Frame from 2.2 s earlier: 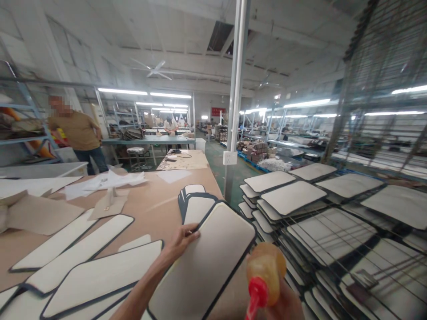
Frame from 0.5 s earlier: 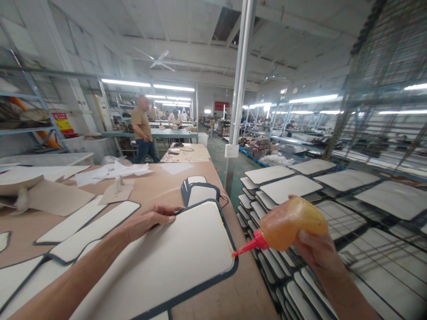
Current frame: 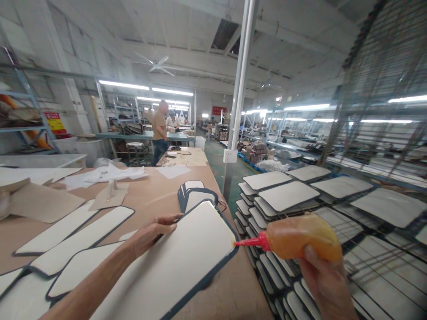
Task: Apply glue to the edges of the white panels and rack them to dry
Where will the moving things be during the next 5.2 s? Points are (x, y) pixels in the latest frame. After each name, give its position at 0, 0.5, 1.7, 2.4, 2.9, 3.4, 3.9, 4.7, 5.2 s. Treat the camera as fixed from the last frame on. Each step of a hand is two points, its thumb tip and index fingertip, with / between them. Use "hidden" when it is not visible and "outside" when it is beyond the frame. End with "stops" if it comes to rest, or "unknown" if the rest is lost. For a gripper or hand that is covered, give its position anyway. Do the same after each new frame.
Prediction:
amber glue bottle with red nozzle: (298, 238) (291, 240) (271, 250) (271, 261) (270, 264) (278, 268) (251, 267) (298, 232) (372, 241)
white panel with dark border: (172, 267) (180, 258) (176, 267) (186, 251) (188, 236) (187, 217) (192, 209) (230, 244) (269, 254)
left hand: (180, 228)/(188, 217) (183, 225)/(189, 214) (185, 216)/(183, 211) (188, 204)/(186, 200) (185, 198)/(185, 195) (171, 191)/(174, 192) (175, 190)/(177, 190) (219, 226)/(229, 204) (253, 232)/(259, 207)
right hand: (302, 240)/(313, 217) (292, 242)/(307, 226) (272, 254)/(286, 230) (272, 267)/(284, 233) (271, 272)/(282, 235) (271, 276)/(291, 250) (252, 272)/(273, 256) (298, 236)/(314, 221) (379, 251)/(397, 237)

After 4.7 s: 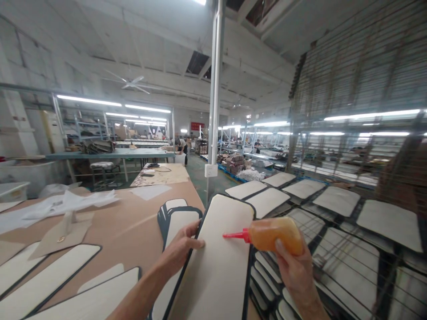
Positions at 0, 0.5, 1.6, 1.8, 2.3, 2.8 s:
amber glue bottle with red nozzle: (275, 236) (326, 232) (311, 227) (289, 257) (304, 262) hidden
white panel with dark border: (217, 262) (254, 263) (264, 253) (254, 242) (254, 233) (301, 243)
left hand: (205, 244)/(213, 219) (237, 244)/(241, 218) (251, 231)/(252, 210) (244, 226)/(246, 208) (247, 214)/(247, 203) (293, 216)/(290, 207)
right hand: (275, 239)/(286, 223) (331, 239)/(341, 226) (314, 234)/(326, 220) (295, 253)/(304, 232) (315, 259)/(322, 248) unknown

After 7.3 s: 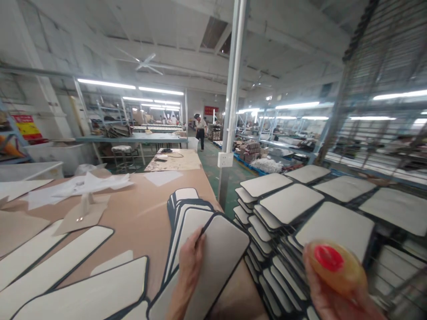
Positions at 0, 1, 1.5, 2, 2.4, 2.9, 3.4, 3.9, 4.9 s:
amber glue bottle with red nozzle: (336, 267) outside outside outside outside outside outside outside (400, 298)
white panel with dark border: (210, 271) hidden hidden outside outside outside outside outside outside
left hand: (202, 235)/(204, 226) outside outside unknown

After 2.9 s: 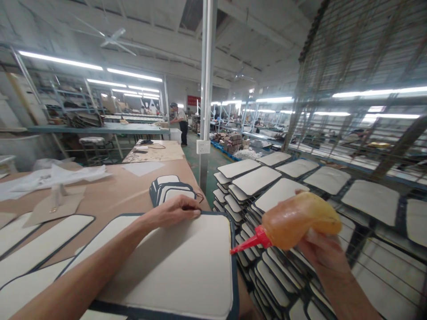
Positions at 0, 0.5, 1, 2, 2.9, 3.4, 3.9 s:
amber glue bottle with red nozzle: (297, 220) (294, 226) (300, 224) (289, 213) (273, 222) (275, 230) (277, 237)
white panel with dark border: (167, 265) (166, 258) (169, 251) (195, 248) (183, 261) (184, 254) (184, 242)
left hand: (202, 215)/(195, 223) (199, 209)/(196, 216) (196, 201)/(193, 206) (196, 199)/(190, 205) (188, 199)/(181, 203) (186, 196)/(182, 198) (182, 193)/(183, 192)
right hand: (301, 225)/(301, 196) (298, 227)/(295, 197) (302, 227)/(309, 201) (289, 216)/(302, 198) (275, 223)/(280, 201) (277, 231)/(281, 205) (279, 241)/(282, 211)

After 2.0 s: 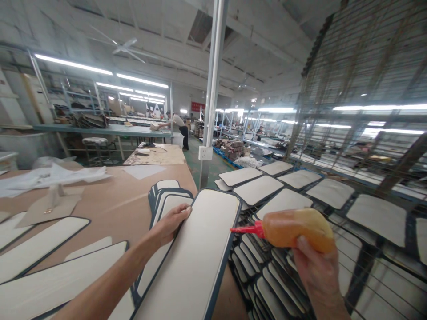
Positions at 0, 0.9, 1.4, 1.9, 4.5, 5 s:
amber glue bottle with red nozzle: (295, 229) (278, 238) (280, 248) (283, 256) (236, 247) (238, 248)
white panel with dark border: (193, 262) (179, 276) (181, 268) (182, 254) (212, 224) (209, 232)
left hand: (197, 209)/(190, 214) (188, 207)/(181, 211) (187, 204)/(183, 206) (182, 201)/(184, 199) (183, 247)/(183, 244) (187, 239)/(183, 215)
right hand: (296, 233)/(308, 213) (281, 240)/(286, 215) (283, 249)/(286, 220) (285, 261)/(288, 226) (245, 246)/(237, 241) (246, 245)/(235, 241)

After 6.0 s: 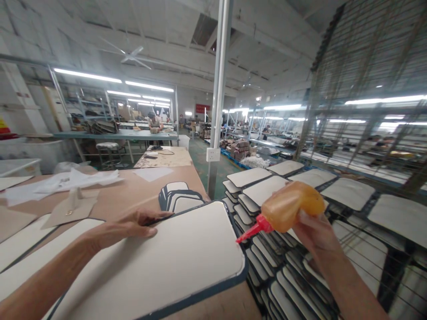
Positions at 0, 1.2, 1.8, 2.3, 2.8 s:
amber glue bottle with red nozzle: (290, 207) (312, 225) (318, 231) (308, 233) (298, 235)
white panel with dark border: (163, 267) (178, 255) (190, 248) (192, 247) (194, 250)
left hand: (157, 232)/(176, 215) (169, 228)/(182, 214) (178, 227)/(188, 215) (183, 225)/(189, 213) (187, 224)/(192, 208)
right hand: (296, 208)/(291, 188) (316, 226)/(321, 211) (316, 230)/(328, 221) (306, 232)/(317, 222) (298, 236)/(310, 222)

